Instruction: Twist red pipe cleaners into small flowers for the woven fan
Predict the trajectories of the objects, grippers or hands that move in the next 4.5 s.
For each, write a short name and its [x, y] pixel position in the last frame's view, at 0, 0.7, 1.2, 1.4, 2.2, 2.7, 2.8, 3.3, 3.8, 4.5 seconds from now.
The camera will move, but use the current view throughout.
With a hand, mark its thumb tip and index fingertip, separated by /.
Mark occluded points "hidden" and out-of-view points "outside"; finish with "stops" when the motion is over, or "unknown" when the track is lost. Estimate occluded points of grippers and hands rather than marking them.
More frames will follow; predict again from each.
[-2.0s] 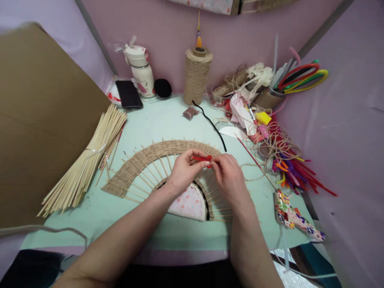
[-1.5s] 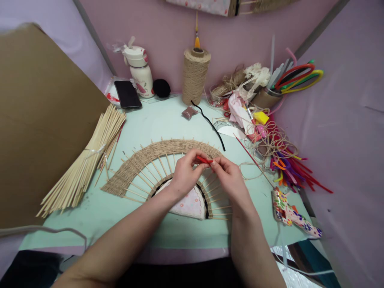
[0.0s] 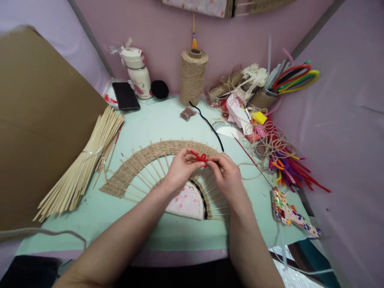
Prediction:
red pipe cleaner flower: [202, 158] [204, 161] [203, 158] [203, 160] [203, 159] [205, 160] [205, 160] [205, 163] [207, 165] [199, 157]
left hand: [207, 164]/[198, 154] [206, 165]/[198, 156] [209, 161]/[198, 154] [208, 161]/[198, 154] [206, 159]/[195, 153] [205, 161]/[195, 155] [204, 161]/[194, 155] [205, 159]/[197, 156] [209, 164]/[202, 153] [197, 153]/[194, 150]

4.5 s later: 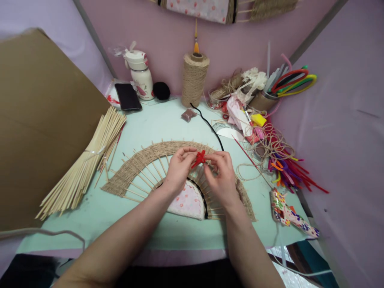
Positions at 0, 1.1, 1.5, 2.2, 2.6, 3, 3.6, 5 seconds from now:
red pipe cleaner flower: [200, 158] [210, 171] [209, 168] [210, 164] [210, 164] [203, 157] [204, 159] [205, 159]
left hand: [198, 153]/[196, 150] [209, 174]/[209, 160] [210, 171]/[206, 158] [212, 166]/[204, 155] [212, 167]/[205, 154] [207, 158]/[197, 150] [208, 162]/[199, 153] [208, 161]/[205, 156]
right hand: [207, 165]/[204, 159] [214, 162]/[215, 162] [215, 161]/[218, 161] [216, 159]/[218, 161] [212, 163]/[215, 167] [211, 162]/[214, 158] [211, 161]/[211, 161] [215, 159]/[216, 147]

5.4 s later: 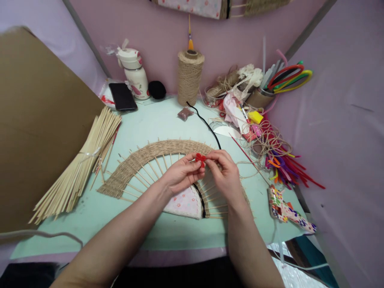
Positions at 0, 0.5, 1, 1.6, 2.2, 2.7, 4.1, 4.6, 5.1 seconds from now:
red pipe cleaner flower: [200, 159] [205, 169] [197, 156] [201, 160] [200, 162] [201, 161] [201, 164] [205, 172] [203, 176]
left hand: [204, 162]/[201, 158] [203, 170]/[207, 171] [198, 161]/[197, 154] [205, 162]/[201, 160] [203, 166]/[200, 168] [207, 163]/[203, 159] [206, 163]/[202, 162] [209, 174]/[206, 172] [208, 177]/[206, 175]
right hand: [209, 160]/[205, 159] [206, 167]/[207, 171] [213, 157]/[207, 154] [207, 161]/[205, 162] [205, 163]/[202, 165] [207, 158]/[206, 161] [207, 163]/[204, 162] [209, 165]/[204, 163] [206, 169]/[202, 171]

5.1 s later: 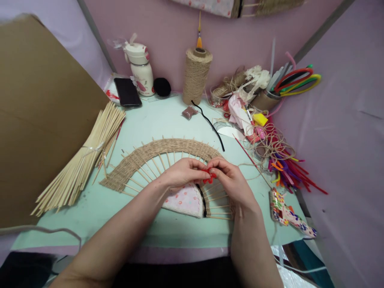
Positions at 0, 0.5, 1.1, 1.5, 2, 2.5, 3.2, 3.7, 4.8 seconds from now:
red pipe cleaner flower: [208, 175] [208, 171] [205, 164] [202, 157] [206, 163] stops
left hand: [213, 177]/[211, 175] [211, 172]/[208, 170] [210, 163]/[205, 165] [204, 155]/[201, 155] [208, 158]/[206, 162] [210, 162]/[207, 162] [209, 162]/[207, 163] [209, 160]/[208, 162] [210, 165]/[207, 159]
right hand: [210, 168]/[206, 170] [210, 164]/[206, 164] [209, 162]/[206, 162] [213, 160]/[211, 153] [210, 162]/[207, 160] [210, 160]/[209, 160] [210, 162]/[209, 164] [212, 159]/[211, 160] [210, 159]/[208, 162]

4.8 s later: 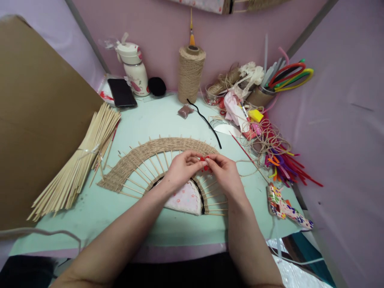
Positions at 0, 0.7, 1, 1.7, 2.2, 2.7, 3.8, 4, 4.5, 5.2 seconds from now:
red pipe cleaner flower: [204, 162] [200, 156] [202, 156] [199, 158] [201, 157] [200, 156] stops
left hand: [207, 162]/[204, 157] [203, 155]/[200, 155] [204, 157]/[202, 156] [205, 161]/[200, 158] [202, 156]/[199, 157] [202, 156]/[200, 157] [201, 154]/[199, 154] [201, 155]/[199, 153] [205, 157]/[200, 156] [202, 155]/[197, 153]
right hand: [207, 157]/[205, 159] [206, 157]/[203, 162] [204, 159]/[204, 165] [205, 157]/[204, 157] [208, 156]/[205, 154] [205, 160]/[201, 158] [204, 162]/[204, 148] [208, 161]/[202, 155] [206, 161]/[205, 167] [209, 154]/[209, 152]

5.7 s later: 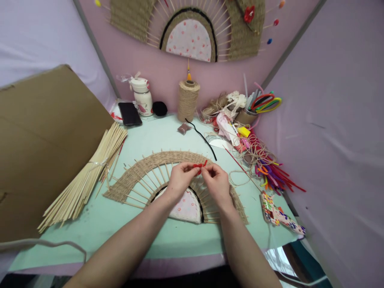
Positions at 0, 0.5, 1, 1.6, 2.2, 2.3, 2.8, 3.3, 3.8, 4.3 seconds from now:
red pipe cleaner flower: [198, 167] [198, 163] [217, 198] [211, 173] [201, 173] [199, 169] [196, 162] [192, 156] stops
pink and white fabric scrap: [227, 128] [227, 128] [227, 128] [227, 128] [227, 128] [227, 128] [225, 120] [228, 119] [232, 118] [240, 120]
left hand: [201, 167]/[199, 166] [196, 162]/[196, 163] [199, 165]/[196, 163] [197, 158]/[204, 161] [200, 167]/[205, 165] [198, 166]/[203, 162] [200, 163]/[199, 156] [196, 158]/[198, 161] [195, 158]/[195, 165] [195, 158]/[195, 164]
right hand: [202, 168]/[202, 172] [210, 162]/[208, 160] [221, 172]/[218, 174] [226, 143]/[224, 146] [241, 138]/[239, 140] [252, 135]/[251, 136] [214, 132]/[211, 130] unknown

